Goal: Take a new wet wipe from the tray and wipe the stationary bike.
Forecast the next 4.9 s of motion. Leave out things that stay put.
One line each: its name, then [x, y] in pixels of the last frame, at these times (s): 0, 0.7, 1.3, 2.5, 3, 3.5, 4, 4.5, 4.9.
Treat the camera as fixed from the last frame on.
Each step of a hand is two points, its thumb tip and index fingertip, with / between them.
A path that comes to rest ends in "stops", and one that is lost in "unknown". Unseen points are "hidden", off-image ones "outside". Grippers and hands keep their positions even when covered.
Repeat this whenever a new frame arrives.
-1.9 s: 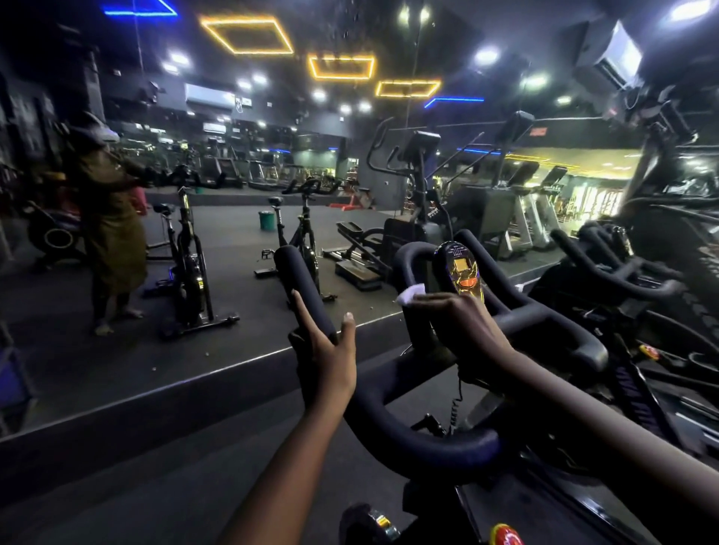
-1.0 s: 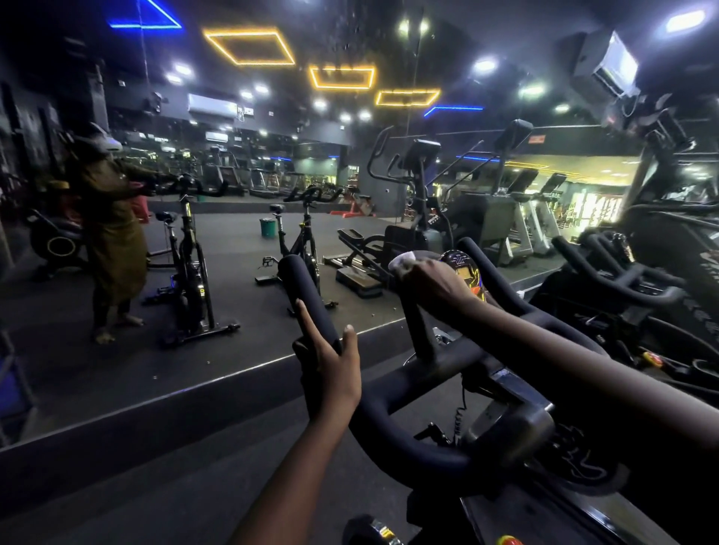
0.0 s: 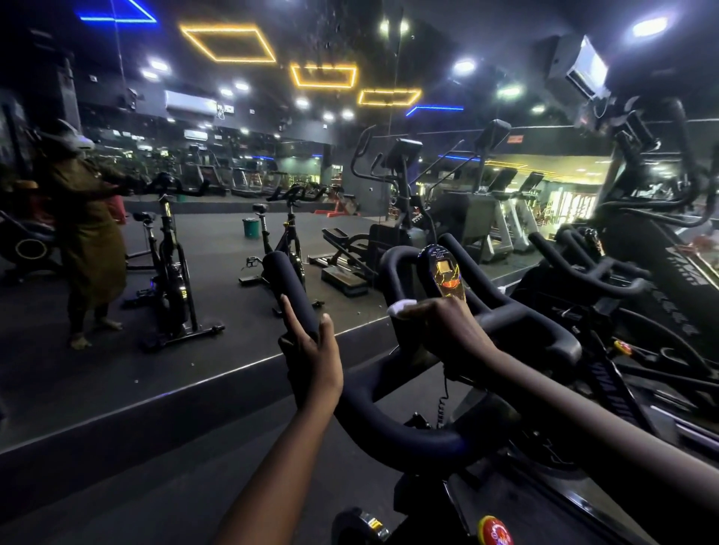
white wet wipe: [401, 308] [291, 296] [279, 253] [354, 348] [384, 262] [423, 333] [438, 246] [426, 252] [453, 276]
left hand: [320, 313]/[281, 295] [287, 305]/[280, 294] [296, 300]/[273, 293] [346, 318]/[305, 278] [415, 351]/[399, 319] [426, 362]/[409, 311] [438, 371]/[432, 326] [455, 377]/[435, 325] [454, 372]/[438, 324]
right hand: [418, 315]/[401, 314] [304, 303]/[291, 307] [306, 262]/[285, 249] [388, 336]/[383, 349] [392, 279]/[389, 280] [452, 351]/[428, 340] [448, 277]/[432, 254] [444, 277]/[429, 256] [453, 310]/[450, 278]

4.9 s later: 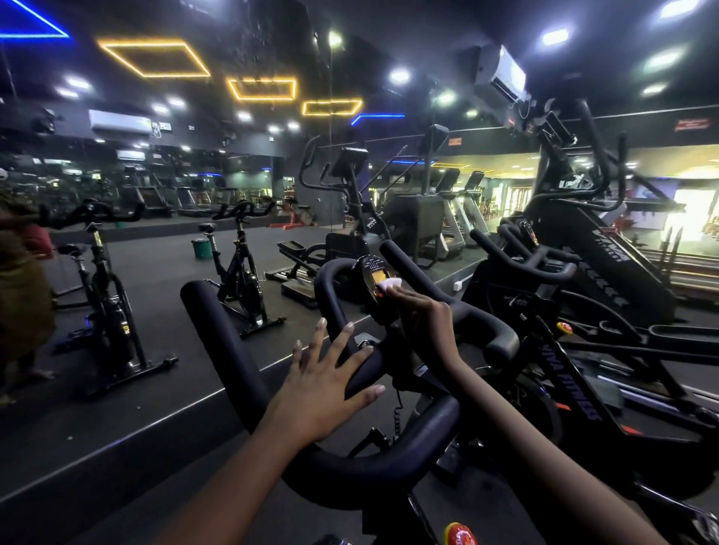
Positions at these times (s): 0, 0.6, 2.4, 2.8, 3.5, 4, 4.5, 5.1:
white wet wipe: [389, 285] [385, 275] [435, 366] [471, 366] [394, 298] [375, 272] [424, 343] outside
left hand: [386, 390]/[376, 337] [386, 385]/[372, 342] [395, 409]/[398, 345] [392, 404]/[397, 345] [393, 404]/[396, 345] [396, 399]/[394, 349] [399, 393]/[401, 349] outside
right hand: [392, 320]/[386, 287] [394, 300]/[384, 284] [448, 359]/[436, 355] [482, 367]/[472, 359] [400, 334]/[391, 304] [391, 296]/[385, 285] [446, 362]/[428, 345] outside

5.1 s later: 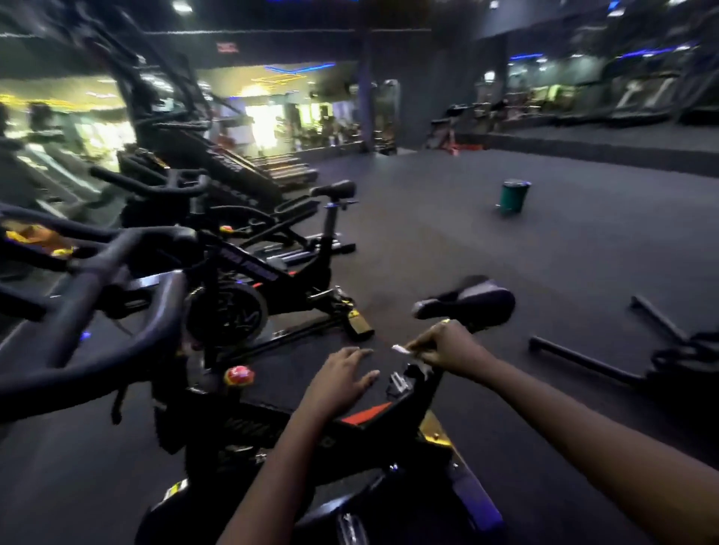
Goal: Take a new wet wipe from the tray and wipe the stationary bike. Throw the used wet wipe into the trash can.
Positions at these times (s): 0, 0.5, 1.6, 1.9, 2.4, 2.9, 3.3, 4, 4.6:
white wet wipe: [401, 349] [654, 407] [592, 241] [562, 218] [526, 196] [521, 182] [509, 172] [510, 159] [512, 153]
left hand: [384, 371]/[378, 347] [598, 409]/[587, 386] [552, 242]/[543, 239] [529, 221]/[522, 220] [502, 194]/[497, 194] [494, 177]/[493, 179] [489, 168]/[487, 170] [494, 155]/[494, 157] [503, 151]/[504, 153]
right hand: [424, 355]/[414, 350] [666, 403]/[654, 401] [593, 231]/[591, 236] [562, 212]/[561, 217] [526, 189]/[525, 191] [523, 181]/[522, 182] [511, 170]/[510, 170] [512, 157]/[511, 157] [514, 150]/[514, 152]

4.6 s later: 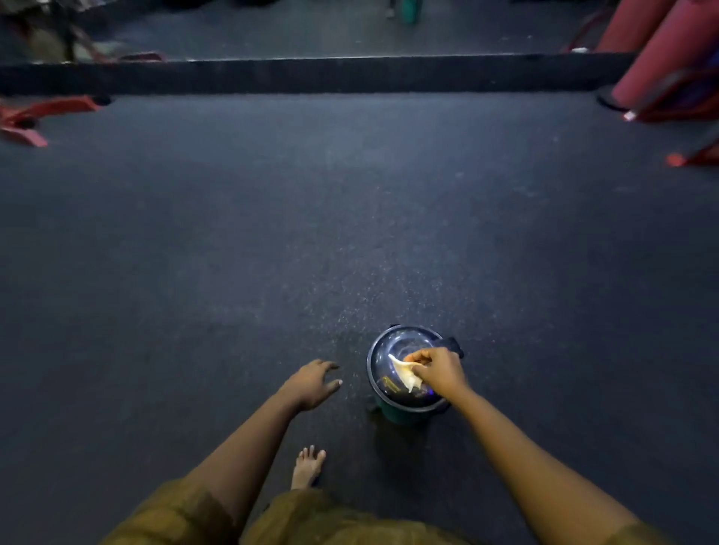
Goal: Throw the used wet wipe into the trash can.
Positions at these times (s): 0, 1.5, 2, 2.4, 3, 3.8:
white wet wipe: [406, 373] [378, 318] [377, 325] [385, 327] [381, 323] [368, 340]
left hand: [340, 373]/[335, 357] [336, 294]/[342, 288] [333, 311]/[339, 305] [341, 308]/[346, 303] [340, 300]/[344, 295] [344, 311]/[353, 304]
right hand: [411, 362]/[407, 359] [388, 321]/[386, 315] [385, 325]/[387, 322] [394, 325]/[394, 322] [388, 323]/[388, 322] [390, 332]/[387, 328]

